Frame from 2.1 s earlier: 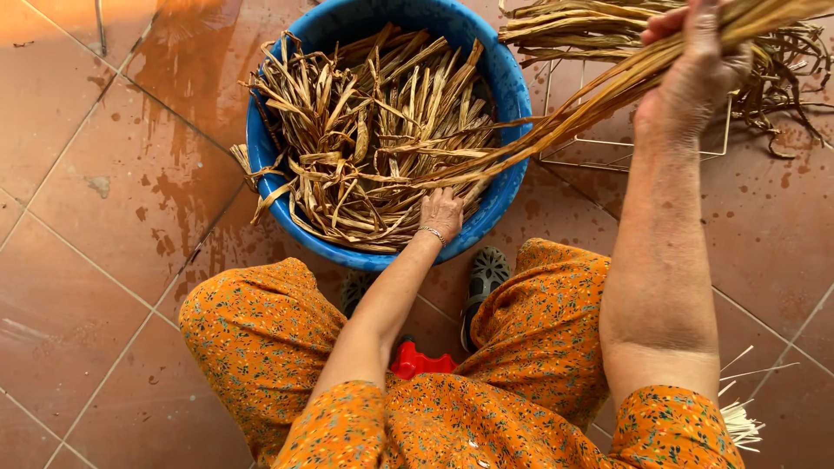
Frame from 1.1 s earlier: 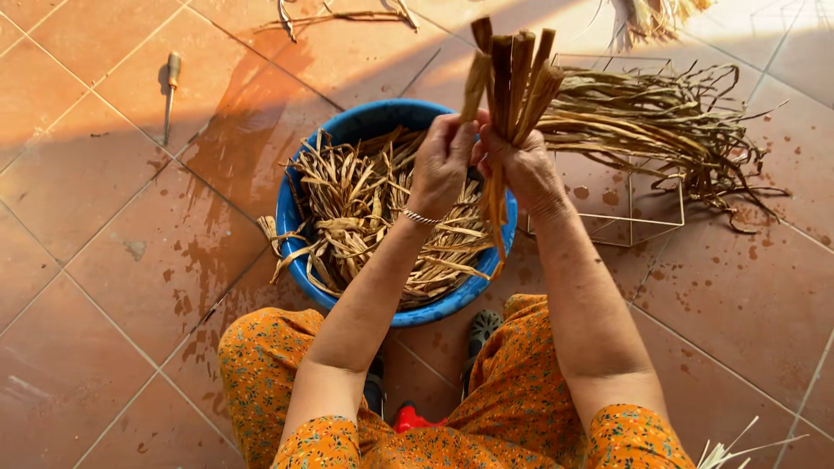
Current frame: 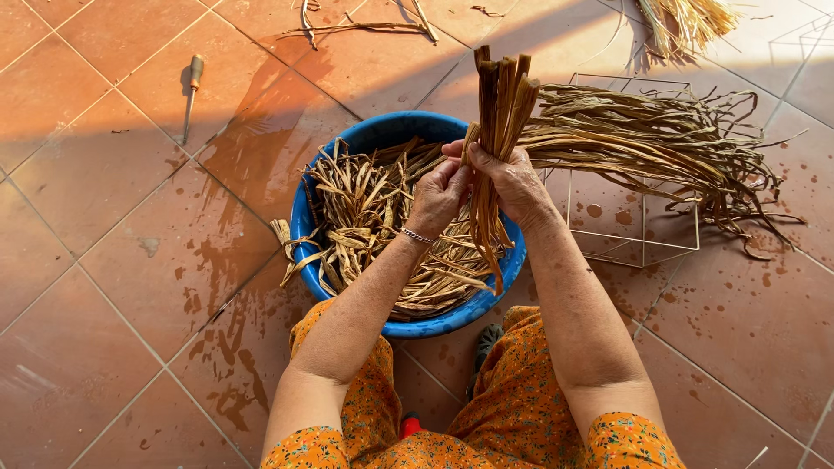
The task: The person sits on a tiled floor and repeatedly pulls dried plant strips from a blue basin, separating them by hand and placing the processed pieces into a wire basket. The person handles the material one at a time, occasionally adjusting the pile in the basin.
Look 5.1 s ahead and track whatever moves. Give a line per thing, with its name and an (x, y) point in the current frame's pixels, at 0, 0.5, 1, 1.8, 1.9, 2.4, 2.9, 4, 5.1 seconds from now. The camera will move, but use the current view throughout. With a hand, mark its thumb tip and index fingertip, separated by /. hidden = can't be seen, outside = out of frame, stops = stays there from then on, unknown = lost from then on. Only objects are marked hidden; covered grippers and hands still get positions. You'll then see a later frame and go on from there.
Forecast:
thick bundle of dried plant strips: (493, 156) (510, 160) (547, 188) (631, 251) (632, 256) (623, 266) (593, 185) (456, 237) (408, 181)
left hand: (468, 168)/(477, 170) (490, 181)/(494, 198) (513, 226)/(509, 238) (498, 308)/(488, 311) (485, 310)/(476, 313) (423, 305)/(416, 309) (441, 274)/(438, 236) (431, 257)/(424, 248) (426, 162)/(417, 155)
right hand: (471, 144)/(456, 147) (509, 132)/(506, 133) (578, 139)/(580, 141) (740, 226)/(744, 228) (750, 232)/(754, 231) (785, 241)/(771, 239) (603, 150)/(603, 149) (445, 227)/(448, 223) (403, 205)/(406, 196)

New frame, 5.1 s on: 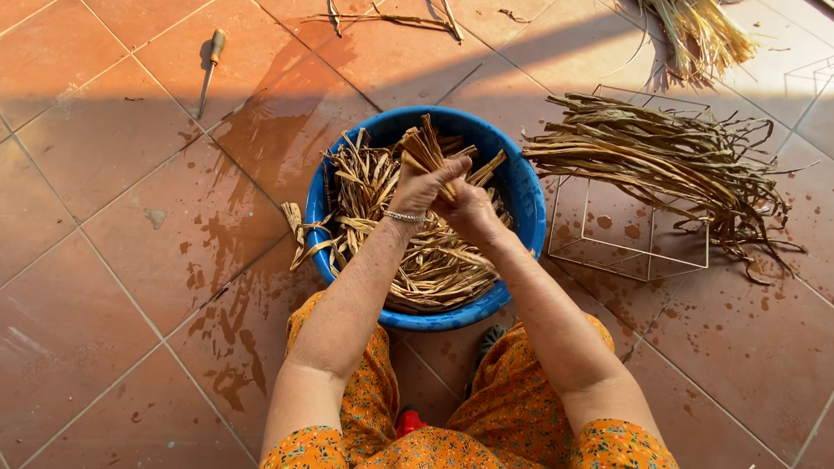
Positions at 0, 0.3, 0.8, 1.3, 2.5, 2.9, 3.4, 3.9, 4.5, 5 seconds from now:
thick bundle of dried plant strips: (437, 176) (415, 191) (352, 186) (320, 177) (349, 181) (437, 188) (753, 121) (681, 166) (669, 173) (669, 173)
left hand: (459, 158)/(449, 151) (395, 125)/(406, 135) (237, 95)/(249, 134) (77, 144)/(135, 144) (106, 123)/(144, 148) (255, 122)/(245, 128) (526, 116)/(523, 114) (541, 149)/(534, 145) (520, 192)/(512, 169) (453, 256)/(455, 245)
right hand: (429, 200)/(432, 191) (407, 218)/(415, 210) (427, 233)/(436, 228) (443, 205)/(449, 200) (525, 197)/(535, 184) (597, 247)/(598, 233) outside (672, 171)/(670, 172) (614, 122)/(615, 121) (570, 147)/(569, 141)

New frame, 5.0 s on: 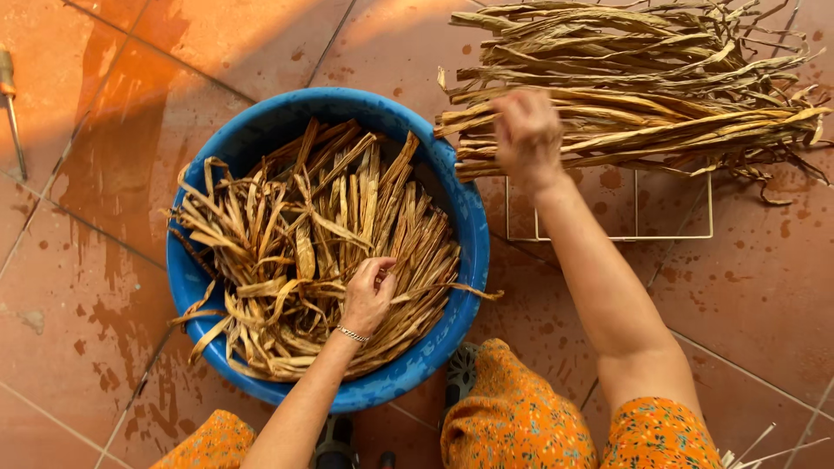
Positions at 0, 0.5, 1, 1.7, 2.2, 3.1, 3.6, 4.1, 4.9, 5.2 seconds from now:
thin bunch of dried plant strips: hidden hidden (410, 228) (389, 210) (433, 205) (538, 238) (562, 262) (517, 220) (509, 235) (501, 239)
left hand: (393, 273)/(394, 258) (401, 294)/(396, 286) (398, 291)/(394, 289) (387, 217)/(397, 213) (430, 203)/(442, 198) (448, 288)/(445, 294) (380, 308)/(379, 312) (305, 251)/(306, 262) (427, 241)/(427, 227) (403, 224)/(401, 220)
right hand: (498, 116)/(494, 110) (454, 265)/(450, 262) (428, 238)/(423, 237) (399, 205)/(388, 192) (446, 171)/(428, 184) (694, 136)/(687, 134) outside/(819, 181) outside/(828, 170) (568, 150)/(540, 157) (489, 161)/(494, 163)

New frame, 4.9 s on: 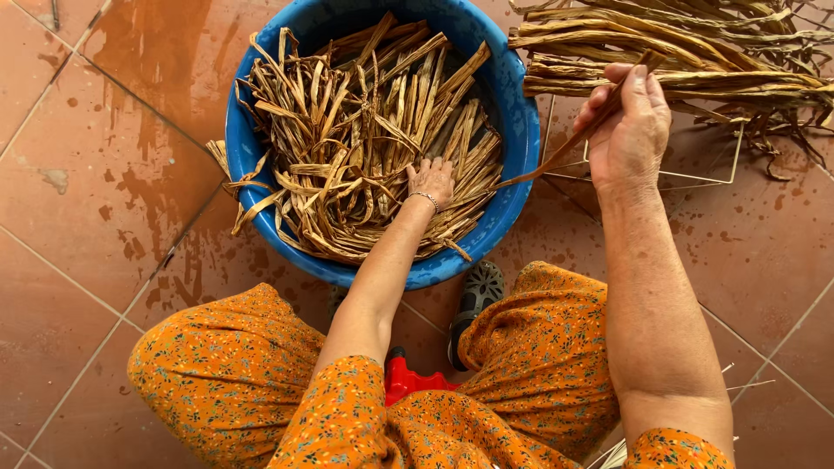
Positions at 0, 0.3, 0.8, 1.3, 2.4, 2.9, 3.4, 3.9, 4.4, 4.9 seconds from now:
thin bunch of dried plant strips: (560, 154) (549, 160) (510, 122) (520, 94) (561, 138) (566, 151) (601, 113) (616, 150) (623, 182) (631, 188)
left hand: (448, 180)/(449, 166) (435, 151)/(433, 148) (481, 136)/(488, 133) (518, 88)/(513, 103) (518, 164)/(513, 180) (447, 189)/(449, 188) (502, 143)/(502, 154) (491, 221)/(497, 228) (452, 268)/(445, 273) (452, 252)/(438, 267)
right hand: (641, 67)/(612, 73) (557, 74)/(558, 80) (502, 71)/(491, 72) (535, 56)/(516, 68) (663, 46)/(659, 59) (745, 78)/(743, 80) (793, 72)/(761, 67) (823, 93)/(792, 92) (826, 119)/(814, 115) outside

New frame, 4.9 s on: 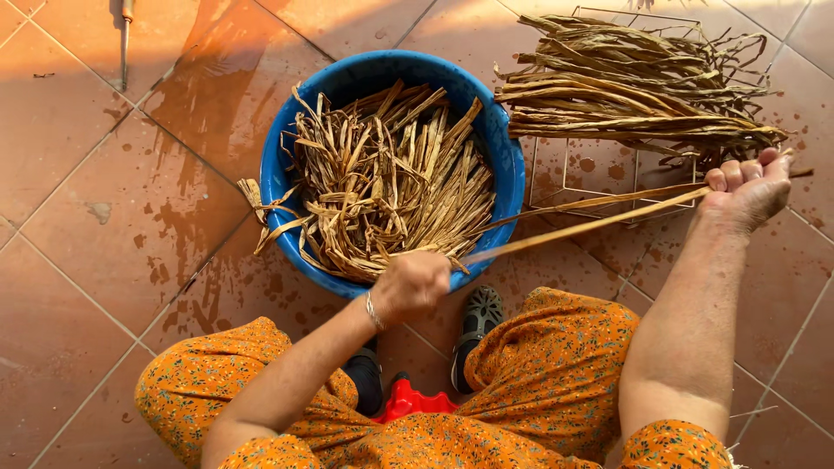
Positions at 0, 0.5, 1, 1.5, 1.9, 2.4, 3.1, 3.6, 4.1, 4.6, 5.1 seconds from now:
thin bunch of dried plant strips: (599, 212) (562, 169) (538, 145) (529, 149) (532, 166) (542, 148) (534, 165) (537, 177) (504, 160) (501, 135) (534, 167)
left hand: (445, 266)/(432, 281) (560, 117)/(564, 119) (520, 157)/(520, 170) (491, 190)/(488, 211) (465, 234)/(462, 252) (397, 225)/(395, 238) (442, 212)/(449, 204) (458, 199)/(461, 174) (485, 160)/(484, 149) (486, 146)/(493, 164) (480, 206)/(475, 220)
right hand: (787, 156)/(768, 152) (582, 92)/(550, 109) (553, 92)/(558, 104) (561, 85)/(564, 91) (590, 90)/(594, 98) (609, 81)/(611, 89) (600, 87)/(580, 90) (555, 108)/(542, 111) (493, 106)/(481, 118) (522, 81)/(503, 98) (640, 88)/(620, 98)

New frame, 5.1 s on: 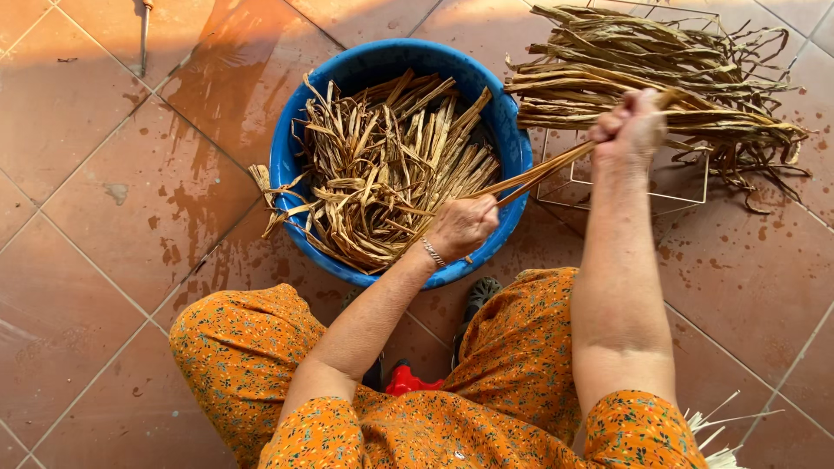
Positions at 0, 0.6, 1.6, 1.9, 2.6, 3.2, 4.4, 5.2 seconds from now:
thin bunch of dried plant strips: (545, 169) (552, 194) (576, 182) (561, 186) (537, 186) (542, 173) (495, 148) (526, 159)
left hand: (489, 208)/(483, 222) (464, 221)/(462, 230) (506, 217)/(500, 233) (446, 233)/(442, 249) (377, 238)/(366, 229) (447, 211)/(449, 201) (462, 182)/(458, 166) (410, 214)/(410, 185)
right hand: (657, 91)/(635, 101) (707, 107)/(675, 118) (626, 103)/(625, 124) (625, 109)/(624, 132) (541, 97)/(528, 110) (548, 104)/(536, 113) (480, 121)/(477, 127) (539, 89)/(534, 92)

